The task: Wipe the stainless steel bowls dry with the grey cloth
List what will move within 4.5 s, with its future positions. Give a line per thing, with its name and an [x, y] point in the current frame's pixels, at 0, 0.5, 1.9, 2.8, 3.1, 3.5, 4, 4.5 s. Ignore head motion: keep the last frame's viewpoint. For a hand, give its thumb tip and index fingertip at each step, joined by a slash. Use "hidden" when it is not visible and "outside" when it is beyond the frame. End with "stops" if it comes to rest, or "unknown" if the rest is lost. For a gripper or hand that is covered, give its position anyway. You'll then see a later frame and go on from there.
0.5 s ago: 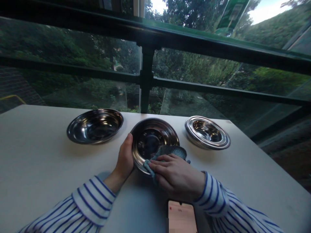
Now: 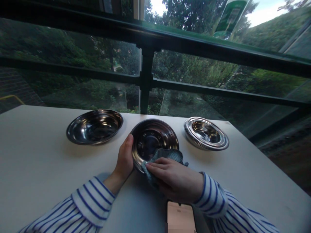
stainless steel bowl: hidden hidden [158, 172] [161, 174] [159, 166] stops
grey cloth: [163, 158] [172, 152] [157, 162] [148, 176] [156, 158] [148, 176] [154, 154] [148, 174]
right hand: [159, 182]/[144, 171] [177, 138]/[173, 130] [160, 162]/[151, 160] [149, 176]/[147, 183] [153, 155]/[148, 158] [150, 178]/[146, 185] [154, 152]/[149, 155] [151, 173]/[145, 177]

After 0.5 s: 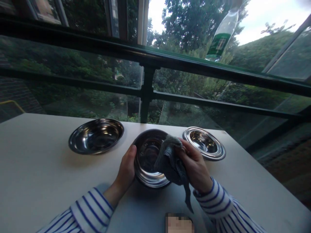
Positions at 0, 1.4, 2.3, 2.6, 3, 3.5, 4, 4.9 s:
stainless steel bowl: hidden [157, 183] [161, 185] [159, 177] stops
grey cloth: [172, 162] [157, 173] [148, 187] [155, 168] [148, 187] [153, 164] [148, 185] [163, 171]
right hand: [176, 148]/[172, 140] [160, 172]/[150, 171] [149, 188]/[146, 195] [152, 165]/[147, 168] [149, 190]/[145, 197] [153, 162]/[149, 165] [151, 184]/[144, 189] [163, 166]/[162, 169]

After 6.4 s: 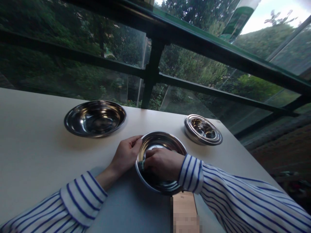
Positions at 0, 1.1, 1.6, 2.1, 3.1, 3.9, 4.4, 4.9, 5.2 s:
grey cloth: [148, 168] [160, 154] [150, 168] [156, 156] [156, 166] [156, 164] [158, 154] [164, 157] [160, 153]
right hand: [152, 167]/[148, 171] [160, 157]/[157, 162] [154, 161]/[151, 165] [155, 156]/[152, 159] [156, 164]/[156, 168] [157, 163]/[153, 166] [160, 153]/[157, 155] [165, 154]/[163, 158] [162, 151]/[160, 155]

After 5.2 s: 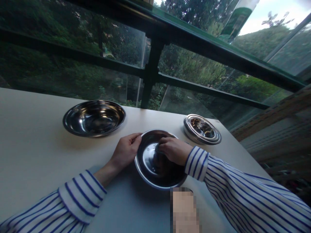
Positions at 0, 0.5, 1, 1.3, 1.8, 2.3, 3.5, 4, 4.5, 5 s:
grey cloth: [160, 153] [164, 156] [162, 157] [150, 165] [155, 162] [158, 153] [151, 158] [155, 146] [147, 164] [151, 153]
right hand: [162, 151]/[160, 154] [167, 155]/[164, 159] [162, 158]/[161, 163] [153, 168]/[151, 172] [160, 162]/[156, 167] [156, 151]/[154, 155] [153, 159]/[148, 160] [156, 148]/[148, 147] [153, 165]/[144, 167] [153, 153]/[146, 155]

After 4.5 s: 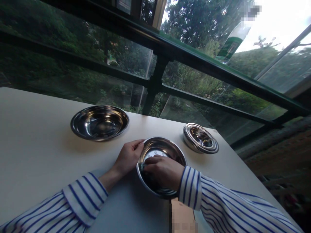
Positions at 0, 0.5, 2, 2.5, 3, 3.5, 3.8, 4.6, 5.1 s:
grey cloth: [147, 170] [151, 159] [167, 159] [146, 170] [154, 176] [146, 165] [167, 168] [156, 168] [157, 154]
right hand: [153, 172]/[144, 173] [153, 160]/[146, 162] [167, 157]/[165, 159] [149, 169]/[143, 171] [158, 180]/[156, 184] [146, 168]/[141, 168] [172, 172]/[166, 175] [157, 164]/[156, 167] [155, 158]/[153, 160]

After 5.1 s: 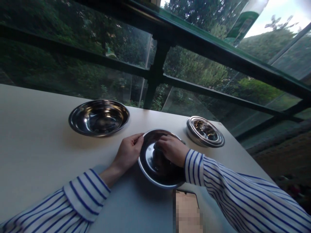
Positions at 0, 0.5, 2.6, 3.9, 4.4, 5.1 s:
grey cloth: [159, 149] [150, 167] hidden [160, 142] [163, 142] [150, 138]
left hand: [146, 136]/[150, 134] [147, 136]/[151, 135] [145, 136]/[150, 134] [145, 136]/[149, 134] [145, 135]/[149, 136] [142, 132]/[145, 139]
right hand: [157, 153]/[155, 155] [151, 159]/[149, 161] unknown

